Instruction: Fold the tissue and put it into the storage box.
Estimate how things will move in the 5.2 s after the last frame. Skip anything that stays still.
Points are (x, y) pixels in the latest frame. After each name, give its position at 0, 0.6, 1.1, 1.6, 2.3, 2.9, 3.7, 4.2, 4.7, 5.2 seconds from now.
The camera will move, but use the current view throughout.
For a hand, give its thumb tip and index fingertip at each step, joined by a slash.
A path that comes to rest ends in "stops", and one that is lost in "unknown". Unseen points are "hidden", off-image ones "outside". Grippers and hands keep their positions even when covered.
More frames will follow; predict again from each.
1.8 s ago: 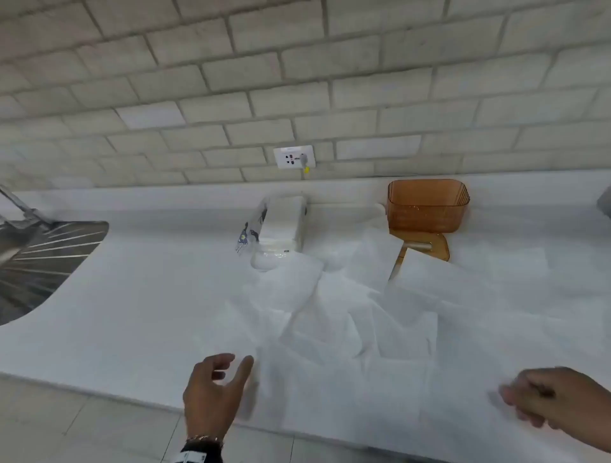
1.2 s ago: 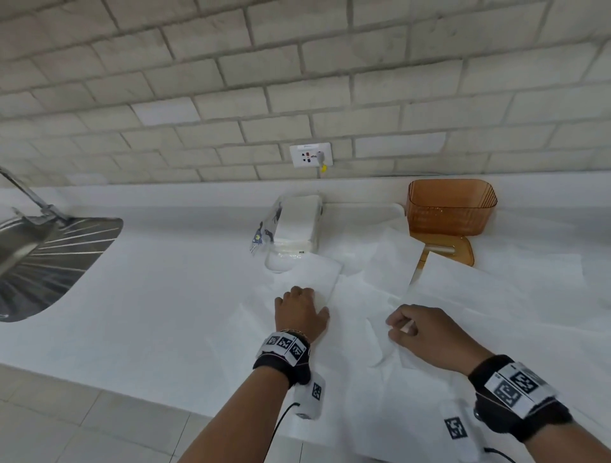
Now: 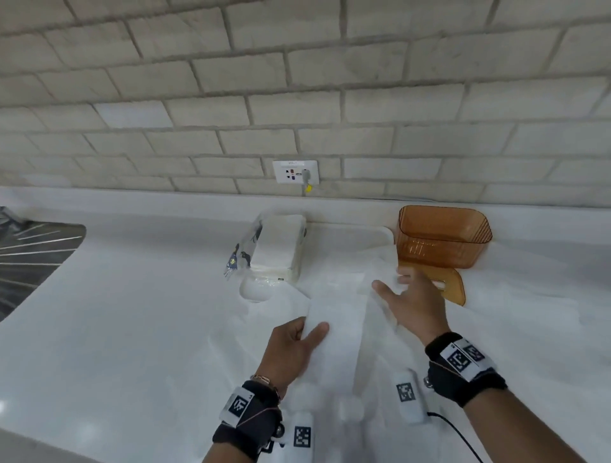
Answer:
stack of white tissues: (336, 329) (355, 309) (341, 294) (285, 310) (338, 270) (334, 347) (331, 402) (337, 417) (340, 449) (334, 446)
left hand: (325, 324)/(326, 335) (342, 305)/(341, 308) (334, 290)/(337, 287) (273, 300)/(278, 289) (324, 267)/(327, 259) (328, 327)/(332, 329) (324, 446)/(305, 409) (319, 446)/(304, 405) (325, 462)/(315, 432) (307, 458)/(302, 433)
right hand: (373, 283)/(395, 270) (389, 280)/(399, 278) (362, 260)/(365, 265) (382, 265)/(392, 262) (346, 259)/(345, 224) (350, 317)/(355, 292) (362, 407)/(359, 389) (351, 445)/(360, 409) outside/(358, 427) outside/(357, 427)

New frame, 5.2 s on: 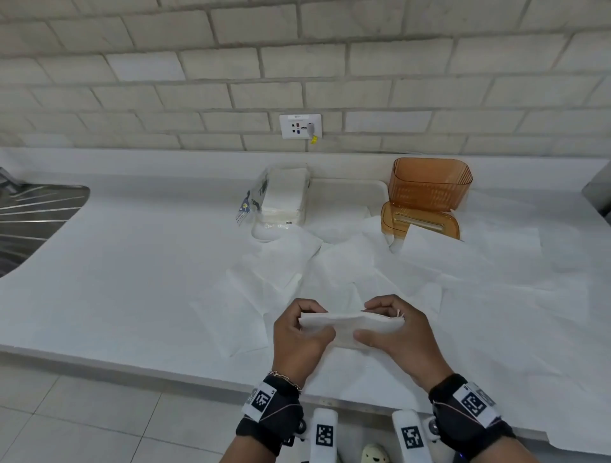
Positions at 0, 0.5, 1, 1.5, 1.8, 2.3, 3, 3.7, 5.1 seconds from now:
stack of white tissues: (350, 326) (345, 327) (342, 332) (347, 309) (360, 286) (445, 207) (422, 177) (421, 187) (431, 181)
left hand: (328, 336)/(324, 317) (323, 343)/(320, 325) (347, 348)/(347, 335) (360, 328)/(350, 322) (349, 283)/(339, 275) (384, 250)/(384, 242) (363, 251)/(353, 243) (372, 233)/(341, 225) (333, 223)/(342, 240)
right hand: (357, 340)/(368, 312) (368, 328)/(372, 317) (334, 346)/(332, 321) (350, 333)/(346, 306) (390, 298)/(382, 285) (468, 200)/(462, 197) (444, 176)/(443, 176) (447, 173)/(446, 180) (371, 246)/(357, 230)

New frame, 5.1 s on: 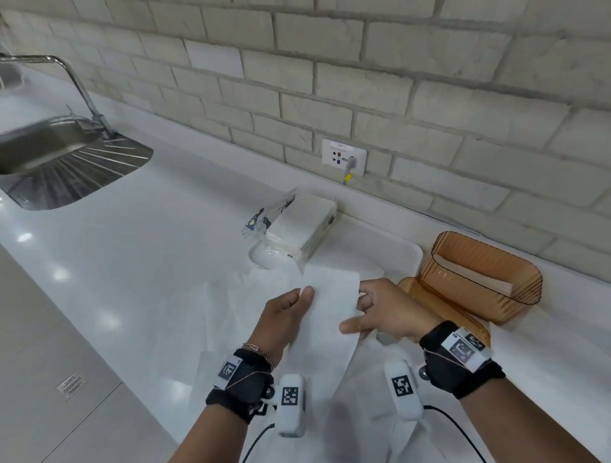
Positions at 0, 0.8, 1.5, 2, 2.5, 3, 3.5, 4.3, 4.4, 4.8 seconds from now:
stack of white tissues: (327, 325) (332, 328) (345, 322) (370, 289) (411, 290) (388, 280) (365, 305) (416, 393) (417, 397) (420, 398)
left hand: (312, 287)/(318, 308) (320, 303)/(324, 305) (342, 299)/(340, 299) (351, 257)/(345, 249) (364, 280)/(342, 253) (361, 236)/(366, 257) (363, 291)/(368, 291) (402, 407)/(398, 379) (397, 407)/(392, 381) (398, 406)/(387, 382)
right hand: (343, 334)/(340, 305) (341, 295)/(351, 284) (360, 297)/(363, 294) (375, 284)/(373, 274) (418, 276)/(416, 275) (405, 260)/(399, 251) (372, 343)/(381, 310) (419, 422)/(440, 384) (428, 428)/(452, 381) (431, 429)/(461, 375)

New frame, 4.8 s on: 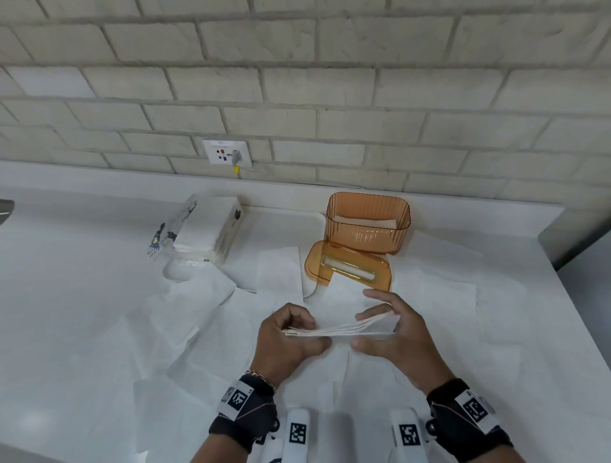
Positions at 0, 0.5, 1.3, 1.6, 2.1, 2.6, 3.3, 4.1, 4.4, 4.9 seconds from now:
stack of white tissues: (340, 330) (339, 328) (340, 327) (333, 329) (325, 329) (324, 326) (331, 321) (398, 295) (394, 315) (398, 323)
left hand: (327, 345)/(313, 330) (329, 337)/(313, 317) (320, 331)/(313, 323) (316, 330)/(306, 324) (310, 325)/(301, 316) (310, 328)/(310, 317) (314, 327)/(314, 318) (385, 315)/(391, 307) (387, 342)/(390, 326) (392, 340)/(395, 325)
right hand: (353, 349)/(364, 298) (357, 347)/(361, 307) (374, 337)/(392, 337) (361, 332)/(374, 309) (356, 319)/(364, 311) (352, 313)/(361, 313) (355, 304)/(368, 283) (396, 292)/(387, 285) (377, 329)/(383, 313) (381, 331)/(383, 314)

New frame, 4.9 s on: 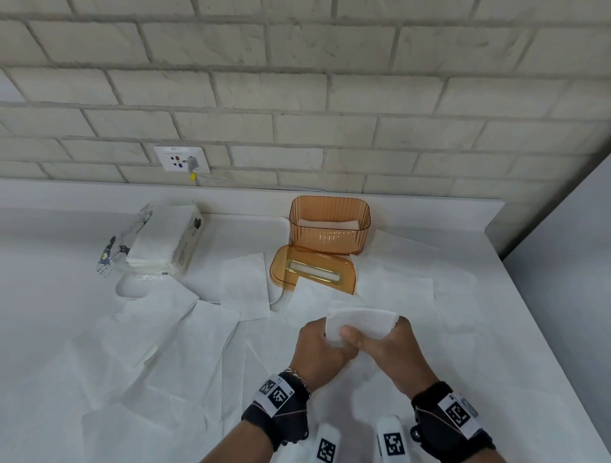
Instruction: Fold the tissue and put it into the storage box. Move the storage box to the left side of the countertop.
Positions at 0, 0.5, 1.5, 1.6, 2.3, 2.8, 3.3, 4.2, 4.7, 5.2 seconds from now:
orange transparent storage box: (329, 224) (329, 224) (329, 224) (329, 224) (329, 224) (335, 214) (195, 258) outside (83, 348) (83, 350)
stack of white tissues: (361, 323) (361, 320) (337, 265) (329, 236) (332, 220) (99, 344) stops
left hand: (357, 339)/(359, 324) (367, 338)/(367, 309) (314, 257)/(313, 260) (305, 230)/(303, 230) (309, 207)/(302, 209) (347, 246)/(337, 220) (184, 299)/(189, 297) outside (79, 390)/(83, 387) (165, 406)/(147, 378)
right hand: (345, 332)/(347, 314) (348, 325)/(345, 305) (370, 269)/(367, 264) (372, 260)/(370, 257) (357, 237)/(357, 230) (365, 229)/(363, 227) (256, 281)/(263, 232) (134, 437)/(121, 391) (185, 446)/(174, 401) (169, 372)/(170, 324)

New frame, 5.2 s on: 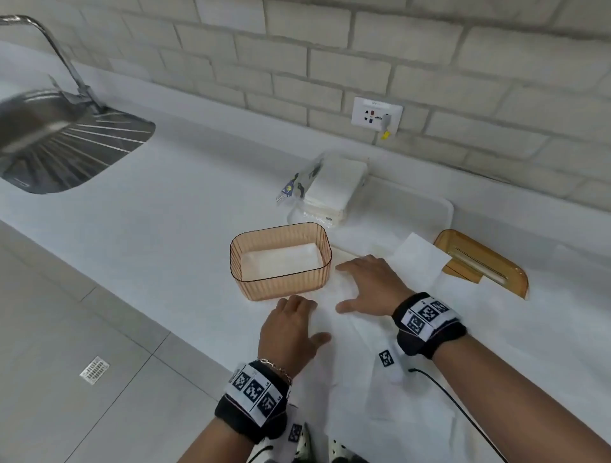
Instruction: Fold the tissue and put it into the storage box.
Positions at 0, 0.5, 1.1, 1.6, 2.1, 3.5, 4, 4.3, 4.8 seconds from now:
stack of white tissues: hidden (338, 309) (355, 299) (368, 322) (363, 356) (312, 327) (323, 361) (364, 327) (350, 316)
left hand: (331, 332)/(316, 303) (347, 326)/(304, 292) (334, 302)/(327, 288) (308, 315)/(323, 303) (364, 341)/(354, 347) (298, 312)/(286, 281) (317, 330)/(326, 317) (337, 314)/(352, 301) (331, 303)/(338, 291)
right hand: (335, 306)/(336, 265) (348, 286)/(354, 279) (386, 278)/(376, 265) (413, 292)/(394, 297) (390, 276)/(374, 256) (390, 388)/(359, 347) (373, 281)/(370, 278) (368, 279)/(366, 272) (366, 287)/(362, 276)

